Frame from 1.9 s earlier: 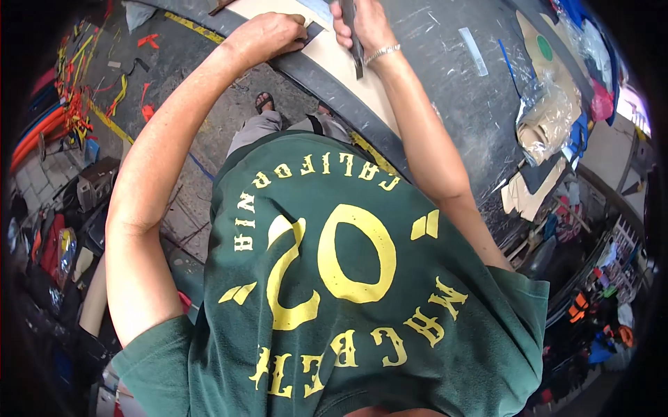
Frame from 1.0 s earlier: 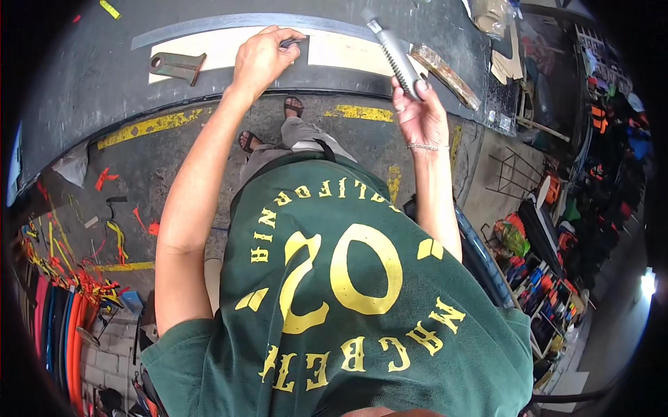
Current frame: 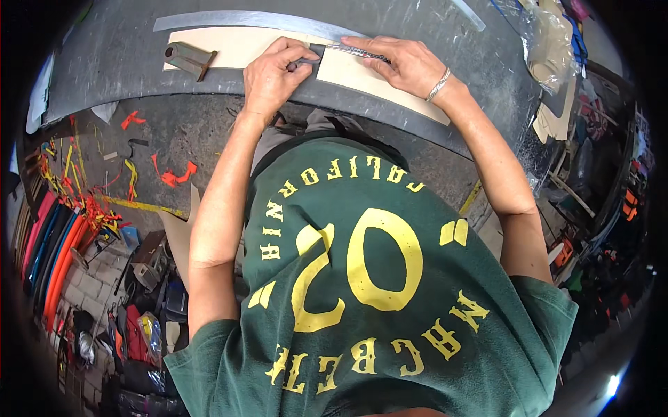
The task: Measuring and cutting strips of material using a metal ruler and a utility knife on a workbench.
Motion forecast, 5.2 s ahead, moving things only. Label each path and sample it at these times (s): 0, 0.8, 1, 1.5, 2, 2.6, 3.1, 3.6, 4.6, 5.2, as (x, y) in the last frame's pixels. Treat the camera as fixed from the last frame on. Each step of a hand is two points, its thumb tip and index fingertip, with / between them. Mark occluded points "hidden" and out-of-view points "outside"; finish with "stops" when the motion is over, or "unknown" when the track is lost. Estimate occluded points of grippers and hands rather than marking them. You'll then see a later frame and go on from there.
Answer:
silver utility knife: (363, 53) (362, 57) (366, 58) (403, 28) (427, 39) (423, 28) stops
rusty metal bracket weight: (191, 59) (191, 59) (191, 59) (191, 59) (191, 59) (191, 59) (191, 59) (191, 59) (191, 59) (177, 72)
small gray fabric cutouts: (301, 63) (300, 62) (293, 58) (251, 89) (220, 170) (153, 161) (188, 169) (124, 158) hidden hidden
left hand: (313, 67)/(319, 57) (311, 67)/(315, 57) (309, 61)/(310, 50) (260, 60)/(271, 56) (212, 150)/(216, 143) (149, 152)/(149, 139) (177, 159)/(181, 157) (116, 158)/(122, 155) (67, 74)/(67, 67) (204, 62)/(226, 33)
right hand: (370, 61)/(347, 40) (373, 64)/(348, 43) (380, 67)/(355, 44) (410, 49)/(416, 28) (428, 43)/(434, 29) (190, 119)/(193, 103) (158, 101)/(161, 88) (153, 90)/(154, 78) (149, 148)/(159, 134) (272, 213)/(279, 202)

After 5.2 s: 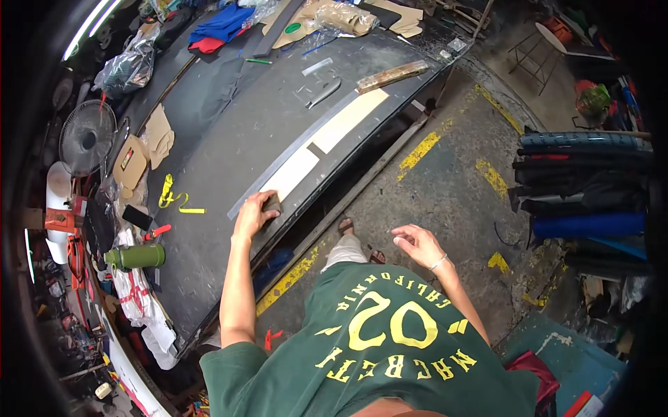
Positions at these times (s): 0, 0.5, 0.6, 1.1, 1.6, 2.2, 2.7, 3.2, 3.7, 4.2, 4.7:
long metal ruler: (290, 149) (290, 149) (290, 149) (300, 154) (295, 145) (228, 160) stops
notched beige cardboard template: (318, 144) (318, 144) (318, 144) (318, 144) (318, 144) (327, 150) (327, 116) (306, 88) (313, 78) stops
rusty metal bracket weight: (268, 203) (240, 164) (244, 156) (243, 161) stops
plastic-wrapped rusty bar: (392, 76) (392, 76) (392, 76) (380, 84) (379, 59) stops
notched gray fabric strip: hidden hidden hidden hidden hidden (304, 114) (304, 114) (304, 114) (306, 136) stops
left hand: (279, 215)/(275, 192) (255, 171)/(244, 156) (268, 166)/(257, 151) (292, 178)/(284, 166) (275, 170)/(271, 170) (316, 176)/(292, 155) (310, 159)/(297, 147) (263, 128)/(255, 121) (319, 184)/(307, 169) (319, 180)/(309, 166) (288, 192)/(277, 176)
right hand: (399, 242)/(397, 234) (398, 166)/(396, 161) (404, 143)/(401, 136) (406, 89)/(395, 73) (392, 72)/(389, 65) (391, 111)/(393, 89) (370, 46)/(372, 47) (373, 46)/(376, 39) (383, 113)/(392, 91) (390, 108)/(399, 94) (386, 107)/(396, 91)

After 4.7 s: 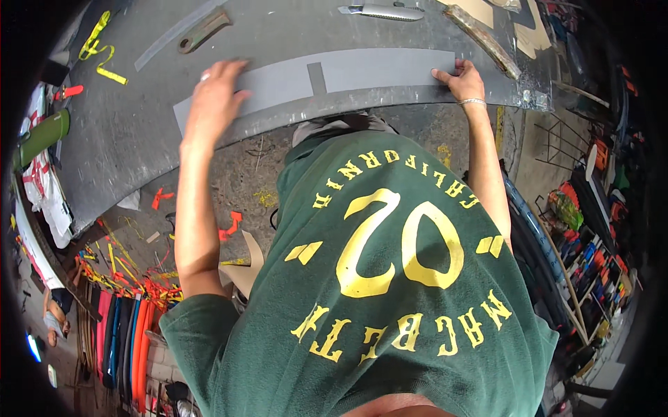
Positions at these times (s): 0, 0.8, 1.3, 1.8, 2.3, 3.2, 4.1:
notched gray fabric strip: (329, 73) (331, 70) (352, 62) (468, 58) (552, 57) (533, 49) (538, 52)
left hand: (248, 91)/(245, 62) (205, 117)/(168, 119) (185, 114)/(173, 101) (238, 96)/(237, 73) (493, 87)/(493, 84) (510, 113)/(509, 104) (512, 122)/(512, 118)
right hand: (436, 71)/(459, 65) (442, 69)/(449, 64) (452, 73)/(457, 65) (522, 67)/(526, 60) (578, 33)/(574, 27) outside (537, 26)/(533, 20)

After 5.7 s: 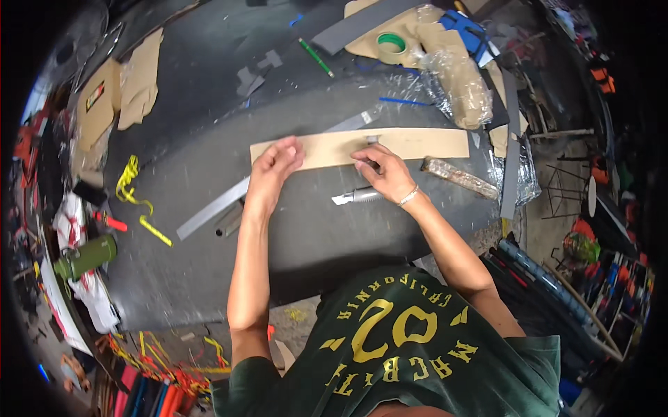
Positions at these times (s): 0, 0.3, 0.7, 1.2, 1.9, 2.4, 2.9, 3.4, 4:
plain gray fabric strips: (365, 21) (365, 21) (375, 15) (374, 16) (334, 35) (262, 87) (302, 117) (310, 113) (304, 117)
left hand: (296, 149)/(299, 143) (319, 52)/(312, 45) (337, 46)/(319, 41) (341, 47)/(323, 35) (293, 58)/(283, 53) (164, 188)/(156, 177) (202, 152)/(198, 142) (208, 157)/(188, 152) (206, 165)/(186, 158)
right hand: (363, 165)/(359, 156) (359, 130)/(355, 124) (368, 128)/(363, 121) (352, 114)/(348, 106) (347, 40)/(329, 50) (342, 32)/(350, 33) (425, 94)/(436, 95) (386, 207)/(380, 187) (377, 204)/(368, 180)

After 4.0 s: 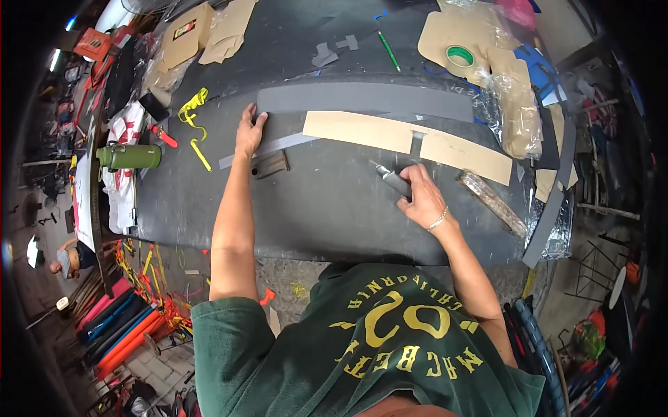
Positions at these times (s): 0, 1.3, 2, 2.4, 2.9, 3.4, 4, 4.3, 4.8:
silver utility knife: (394, 180) (281, 104) (286, 116) (439, 241) (510, 282) hidden hidden hidden (539, 216)
left hand: (269, 113)/(254, 103) (282, 103)/(279, 85) (283, 104)/(281, 83) (278, 106)/(275, 87) (283, 86)/(277, 72) (452, 119)/(461, 107) (446, 114)/(462, 109) stops
right hand: (408, 197)/(406, 171) (284, 104)/(299, 101) (286, 85)/(299, 100) (458, 202)/(459, 212) (513, 272)/(515, 285) (479, 109)/(482, 117) (472, 105)/(476, 111) (470, 100)/(474, 109) (543, 199)/(535, 213)

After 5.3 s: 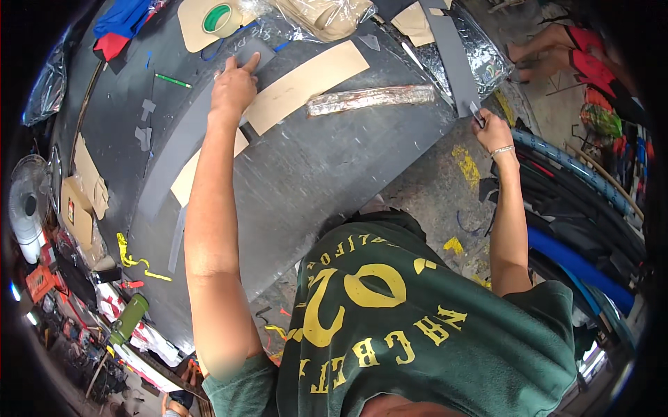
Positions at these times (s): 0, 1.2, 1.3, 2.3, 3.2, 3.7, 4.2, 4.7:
silver utility knife: (479, 117) (387, 86) (387, 86) (389, 78) (389, 78) (389, 78) hidden hidden
plain gray fabric strips: (190, 127) (186, 136) (185, 135) (190, 135) (196, 130) (199, 125) (201, 125) (190, 144)
left hand: (254, 78)/(260, 55) (265, 69)/(257, 69) (265, 68)/(256, 69) (261, 64)/(255, 64) (266, 62)/(265, 69) (179, 144)/(201, 135) (151, 205)/(151, 216) (138, 232)/(136, 240)
right hand: (476, 124)/(481, 119) (374, 111)/(364, 84) (372, 111)/(364, 87) (275, 50)/(273, 50) (261, 41)/(269, 31) (273, 45)/(279, 40) (274, 41)/(278, 37) (278, 34)/(277, 25)

